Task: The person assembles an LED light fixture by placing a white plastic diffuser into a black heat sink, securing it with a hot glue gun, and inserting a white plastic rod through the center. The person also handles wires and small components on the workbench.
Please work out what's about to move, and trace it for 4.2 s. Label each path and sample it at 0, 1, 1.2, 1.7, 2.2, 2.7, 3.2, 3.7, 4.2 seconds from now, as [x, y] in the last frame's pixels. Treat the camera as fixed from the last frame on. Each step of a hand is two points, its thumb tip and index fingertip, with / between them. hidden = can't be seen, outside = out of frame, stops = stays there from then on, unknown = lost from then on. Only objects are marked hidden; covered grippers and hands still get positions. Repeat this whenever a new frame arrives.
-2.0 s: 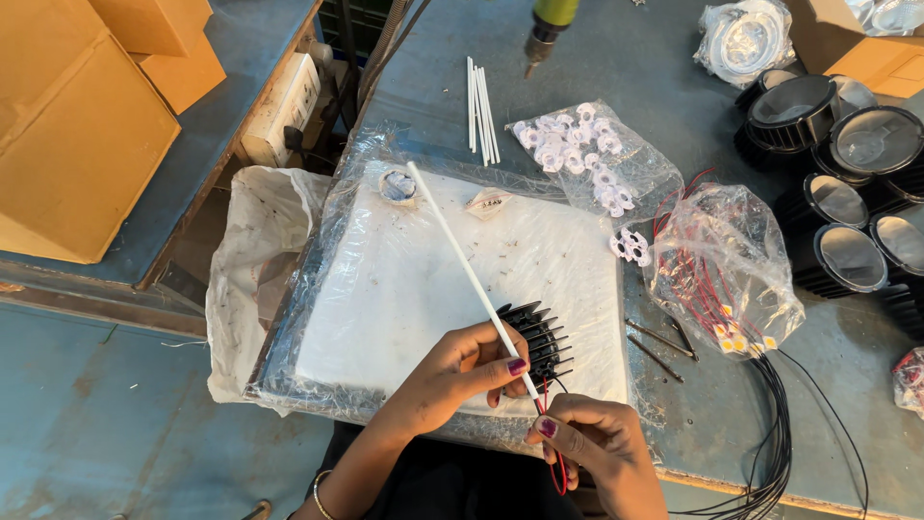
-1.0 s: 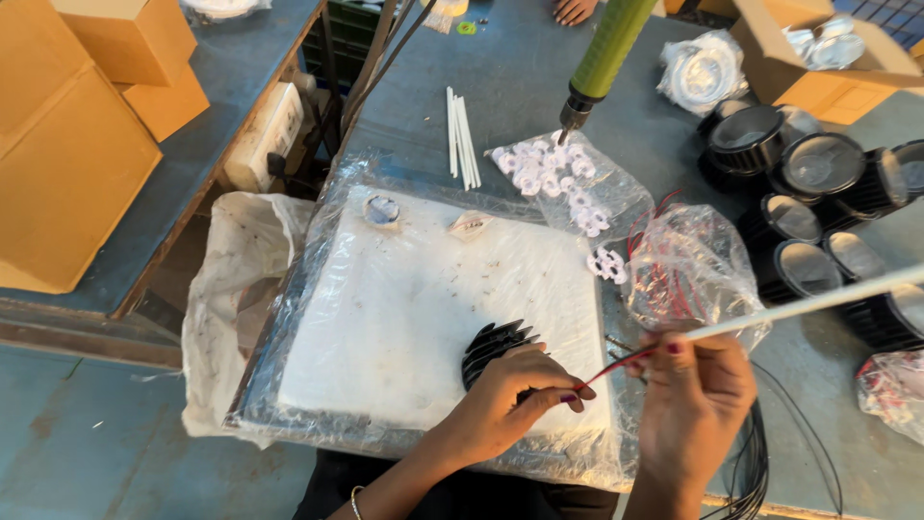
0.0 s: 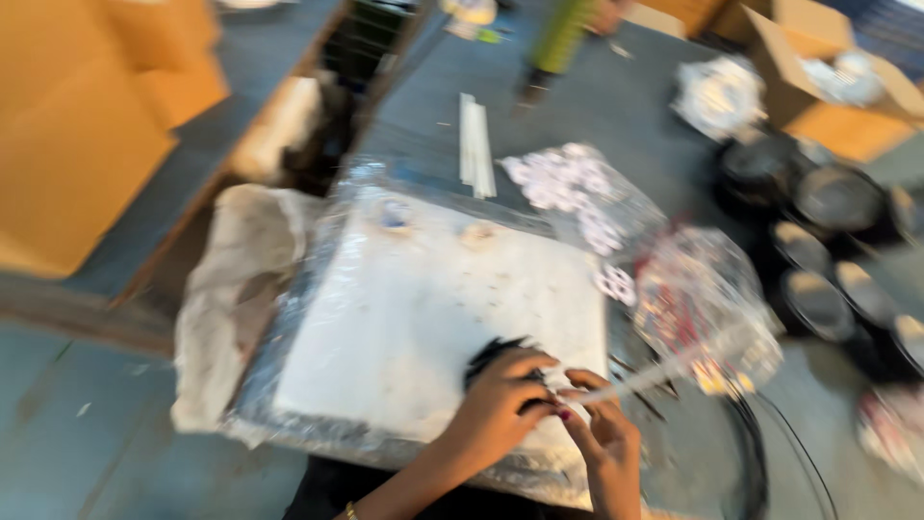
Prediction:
black finned heat sink housing: [501, 373] [501, 373] [501, 373] [501, 373] [500, 374] [508, 380] [514, 385] [515, 384] [541, 445]
white sleeve tube with wires: [635, 381] [633, 384] [633, 363] [598, 385] [556, 392] [588, 417] [631, 419] [642, 431] [549, 338]
left hand: [554, 413]/[552, 402] outside outside [494, 400]/[497, 306] [500, 434]/[496, 332] [510, 442]/[499, 337] [521, 443]/[508, 341] [521, 444]/[504, 342] [505, 386]/[542, 428]
right hand: [566, 416]/[565, 397] [557, 411]/[559, 399] [545, 406]/[557, 399] [545, 413]/[556, 406] [541, 417]/[539, 409] [552, 419]/[551, 408] [556, 423]/[552, 406] [546, 425]/[553, 403] [601, 465]/[574, 379]

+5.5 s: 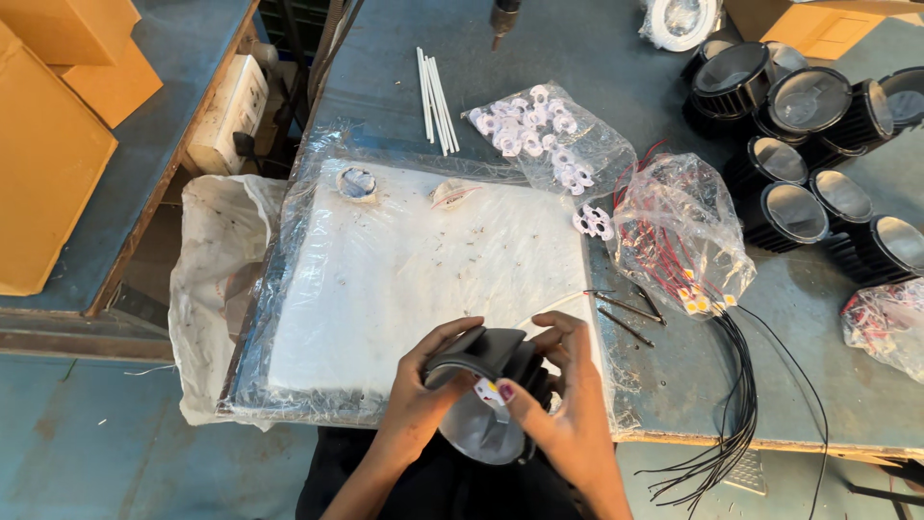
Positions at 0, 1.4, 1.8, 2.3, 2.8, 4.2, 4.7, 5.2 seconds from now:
black finned heat sink housing: [488, 394] [453, 403] [477, 426] [508, 440] [511, 442] [524, 431] [522, 433] [477, 418]
white sleeve tube with wires: [550, 306] [530, 316] [561, 327] [600, 343] [602, 339] [586, 351] [585, 355] [630, 387]
left hand: [479, 375]/[481, 326] [432, 377]/[448, 334] [462, 395]/[473, 354] [484, 429]/[494, 389] [482, 427]/[497, 386] [504, 400]/[507, 368] [503, 402]/[508, 369] [462, 392]/[494, 389]
right hand: [502, 388]/[537, 321] [597, 323]/[590, 316] [625, 314]/[618, 310] [649, 310]/[646, 309] [654, 303]/[654, 304] [552, 371]/[552, 368] [555, 361]/[545, 367] [546, 369]/[527, 367]

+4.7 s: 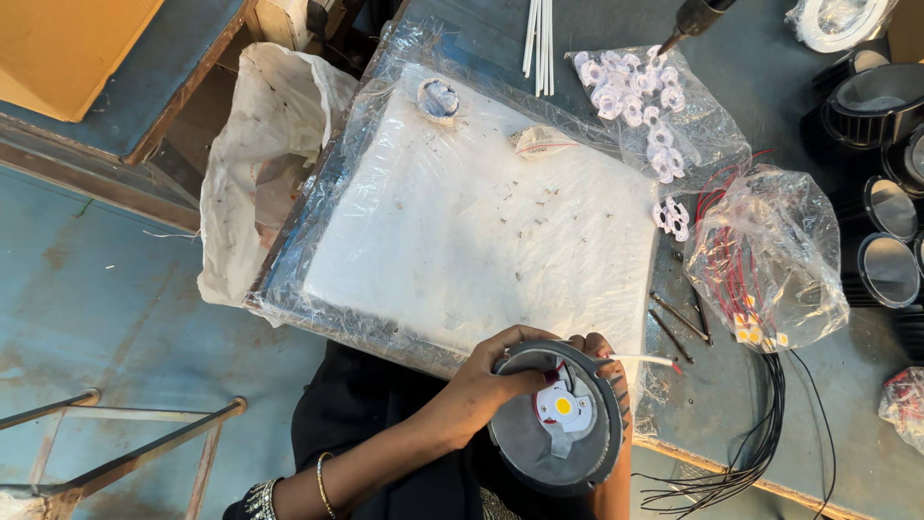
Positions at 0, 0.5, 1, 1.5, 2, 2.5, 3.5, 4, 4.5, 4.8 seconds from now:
black finned heat sink housing: [554, 417] [509, 387] [479, 365] [533, 324] [546, 314] [533, 307] stops
white sleeve tube with wires: [638, 358] [692, 410] [667, 449] [612, 432] [655, 386] [545, 371] [529, 342] [524, 357] stops
green electric screwdriver: [696, 17] [696, 17] [696, 17] [696, 17] [696, 17] [696, 17] outside [889, 76] [807, 170] [799, 159]
left hand: [546, 382]/[556, 349] [501, 358]/[532, 363] [489, 334]/[535, 340] [503, 316]/[520, 310] [528, 313]/[520, 283] [517, 381]/[528, 263] [536, 378]/[556, 303] stops
right hand: [603, 354]/[589, 356] [604, 364]/[581, 354] [576, 369]/[572, 353] [530, 403]/[576, 325] [574, 367]/[577, 317] [523, 365]/[551, 308] outside [901, 177]/[719, 152] [805, 260]/[677, 224] [797, 270]/[675, 224]

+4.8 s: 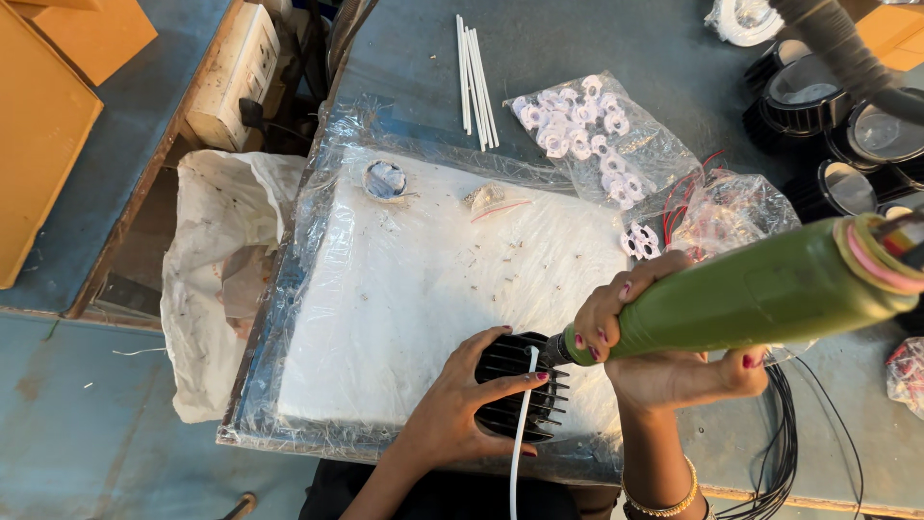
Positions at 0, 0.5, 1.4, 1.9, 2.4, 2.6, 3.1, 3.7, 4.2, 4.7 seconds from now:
white sleeve tube with wires: [518, 438] [519, 447] [525, 450] [523, 461] [513, 458] [515, 448] [515, 450] [516, 452] [516, 437] [518, 420]
green electric screwdriver: [736, 296] [767, 332] hidden hidden outside [879, 16] stops
clear plastic bag: [729, 220] [729, 220] [729, 220] [729, 220] [729, 220] [729, 220] [800, 275] [788, 275] [760, 273] [778, 284]
right hand: [767, 352]/[638, 293] [746, 335]/[624, 290] [716, 332]/[588, 295] [755, 260]/[599, 255] [703, 217]/[668, 167] [614, 268]/[621, 242] [701, 291]/[692, 270] [669, 283]/[669, 271] [646, 295]/[645, 294] [747, 246]/[745, 249]

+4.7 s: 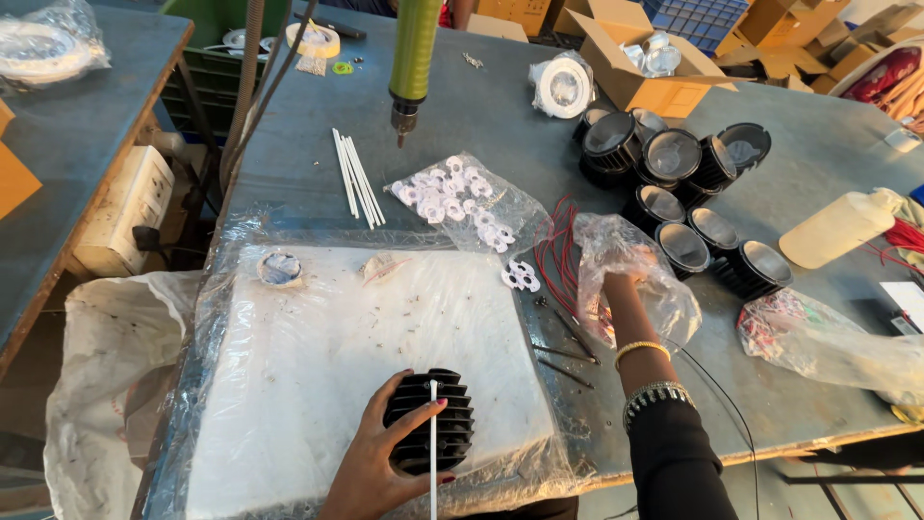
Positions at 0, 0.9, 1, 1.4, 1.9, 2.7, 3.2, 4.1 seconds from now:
clear plastic bag: [632, 285] [624, 299] [639, 300] [636, 307] [626, 308] [635, 306] [653, 299] [661, 252]
right hand: [605, 261]/[606, 264] [611, 275]/[609, 273] [616, 274]/[613, 271] [613, 282]/[609, 278] [588, 274]/[583, 268] [586, 280]/[580, 271] [607, 265]/[600, 254] [619, 210]/[611, 197]

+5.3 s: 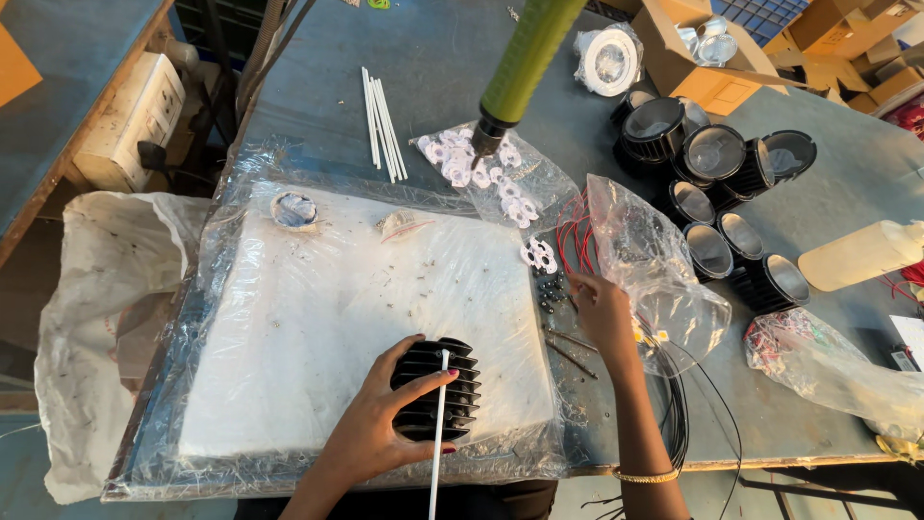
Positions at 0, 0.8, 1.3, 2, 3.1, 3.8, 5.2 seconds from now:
green electric screwdriver: [527, 61] [527, 61] [527, 61] [527, 61] [527, 61] [527, 61] [637, 265]
left hand: [452, 454]/[453, 376] [452, 456]/[452, 377] [451, 455]/[454, 377] [449, 453]/[453, 379] [415, 417]/[434, 360] [442, 359]/[446, 351] [443, 362]/[445, 353]
right hand: [581, 290]/[571, 277] [556, 283]/[550, 272] [548, 282]/[544, 274] [461, 359]/[456, 344] [463, 364]/[449, 352] [463, 367]/[450, 353] [604, 300]/[535, 281]

